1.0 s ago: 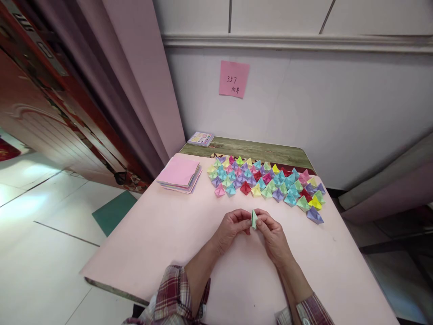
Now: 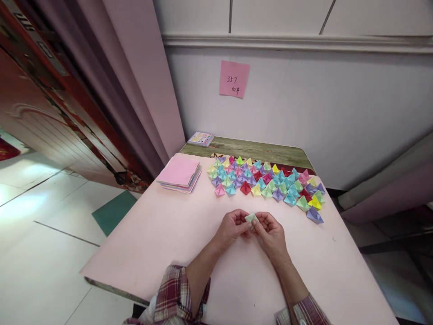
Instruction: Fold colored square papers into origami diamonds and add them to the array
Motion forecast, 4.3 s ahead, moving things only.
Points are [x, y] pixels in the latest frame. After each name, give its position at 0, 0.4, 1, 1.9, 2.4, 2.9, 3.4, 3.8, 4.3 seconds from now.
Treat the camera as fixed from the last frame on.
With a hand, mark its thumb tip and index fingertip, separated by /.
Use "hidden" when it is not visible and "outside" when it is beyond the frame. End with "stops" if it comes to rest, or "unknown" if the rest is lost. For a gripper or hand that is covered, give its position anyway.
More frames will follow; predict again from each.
left hand: [255, 225]/[251, 220] [255, 224]/[252, 227] [252, 223]/[254, 227] [255, 223]/[255, 224] [253, 220]/[251, 216] [253, 221]/[253, 218] [253, 220]/[253, 220] [252, 221]/[249, 225] [230, 204]/[231, 209]
right hand: [253, 221]/[254, 219] [252, 223]/[249, 218] [256, 225]/[250, 219] [255, 221]/[252, 212] [255, 220]/[252, 217] [253, 222]/[249, 222] [254, 222]/[254, 223] [253, 222]/[253, 227] [273, 213]/[265, 212]

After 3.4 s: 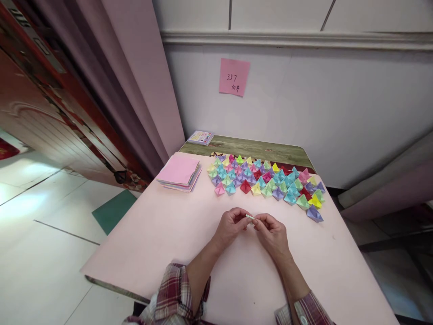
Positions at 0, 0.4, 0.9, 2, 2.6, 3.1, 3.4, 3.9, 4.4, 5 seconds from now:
light green origami diamond: [250, 218] [250, 221] [250, 217] [248, 223] [248, 224] [249, 226] [248, 225] [247, 222] [250, 225] [247, 227]
left hand: [253, 219]/[253, 219] [252, 220]/[249, 224] [230, 203]/[231, 208] [248, 221]/[245, 222] [238, 221]/[242, 223] [240, 225]/[248, 223] [242, 223]/[246, 224] [244, 225]/[244, 223] [245, 222]/[248, 226] [246, 225]/[248, 227]
right hand: [254, 220]/[254, 222] [253, 221]/[253, 226] [273, 211]/[265, 211] [251, 225]/[250, 223] [259, 227]/[253, 222] [257, 228]/[249, 220] [254, 227]/[249, 222] [254, 227]/[248, 221] [255, 224]/[251, 224] [255, 227]/[251, 226]

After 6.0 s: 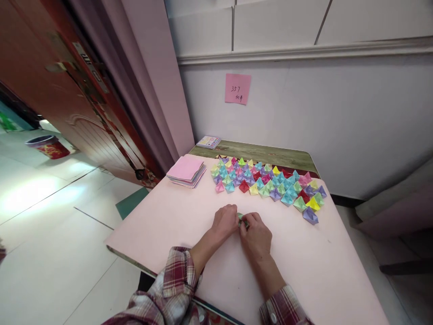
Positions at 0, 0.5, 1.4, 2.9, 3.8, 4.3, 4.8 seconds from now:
light green origami diamond: [240, 218] [241, 220] [275, 204] [293, 208] stops
left hand: [235, 216]/[236, 217] [235, 207]/[232, 209] [231, 206]/[232, 207] [230, 207]/[232, 211] [201, 282]/[213, 272] [210, 235]/[213, 213] [226, 200]/[216, 174]
right hand: [244, 223]/[242, 223] [249, 223]/[251, 220] [280, 212]/[279, 214] [313, 219]/[303, 229] unknown

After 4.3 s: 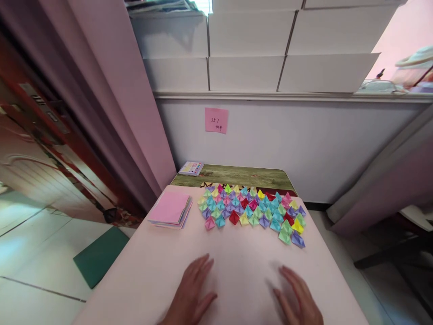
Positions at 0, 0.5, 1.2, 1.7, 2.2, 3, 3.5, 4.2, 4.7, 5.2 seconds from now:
pink square paper: [169, 207] [169, 207] [169, 207] [169, 207] [172, 207] [192, 212] [244, 273] [242, 268] [242, 264] [237, 265]
left hand: [211, 291]/[211, 263] [221, 239]/[208, 212] [230, 233]/[217, 208] [196, 232]/[190, 216] [184, 217]/[175, 209] [197, 235]/[205, 226] [229, 291]/[234, 276] [227, 277]/[231, 275] [226, 267]/[226, 246] [226, 269]/[225, 247]
right hand: [281, 284]/[287, 262] [281, 250]/[303, 233] [270, 232]/[297, 219] [267, 274]/[274, 253] [266, 279]/[269, 263] [261, 282]/[264, 261] [260, 277]/[250, 261] [262, 285]/[257, 280] [255, 266]/[262, 252] [252, 271]/[256, 268]

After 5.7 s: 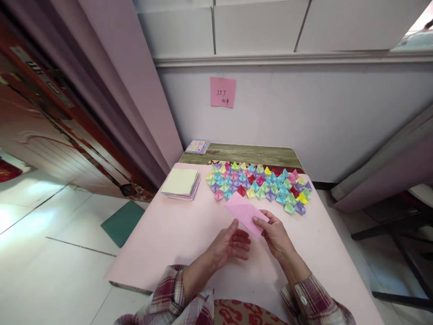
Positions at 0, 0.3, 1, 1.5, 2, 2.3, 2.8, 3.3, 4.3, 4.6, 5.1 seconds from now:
pink square paper: [246, 215] [243, 218] [241, 214] [242, 214] [251, 225] [251, 225] [252, 225] [251, 229] [246, 228] [247, 223] [250, 225]
left hand: [237, 219]/[246, 233] [244, 217]/[245, 217] [246, 216]/[246, 217] [251, 226]/[250, 222] [244, 219]/[247, 219] [243, 220]/[240, 213] [240, 217]/[242, 225] [245, 220]/[250, 233] [245, 228]/[249, 229] [244, 223]/[247, 223] [245, 222]/[247, 225]
right hand: [254, 218]/[256, 215] [266, 220]/[264, 213] [257, 229]/[257, 227] [257, 223]/[260, 215] [257, 229]/[254, 232] [258, 231]/[257, 232] [259, 230]/[258, 233] [254, 230]/[254, 229] [256, 219]/[250, 223] [253, 220]/[248, 221] [255, 224]/[251, 218]

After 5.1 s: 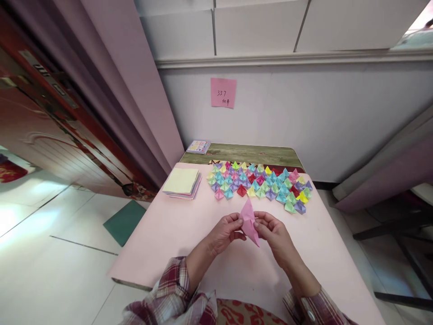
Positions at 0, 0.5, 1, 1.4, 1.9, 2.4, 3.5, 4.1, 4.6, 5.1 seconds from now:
pink square paper: [249, 222] [251, 222] [250, 223] [249, 222] [247, 221] [239, 226] [238, 229] [246, 220] stops
left hand: [244, 220]/[247, 223] [246, 221]/[248, 225] [246, 220]/[248, 224] [242, 217]/[245, 223] [242, 215]/[244, 217] [237, 216]/[243, 218] [238, 216]/[238, 213] [242, 215]/[241, 207] [238, 211]/[243, 213] [248, 233]/[246, 214]
right hand: [254, 221]/[251, 216] [251, 225]/[257, 209] [253, 226]/[252, 220] [253, 226]/[255, 221] [247, 229]/[245, 221] [237, 239]/[241, 229] [253, 235]/[251, 233] [252, 218]/[253, 219] [256, 223]/[251, 214] [251, 230]/[254, 217]

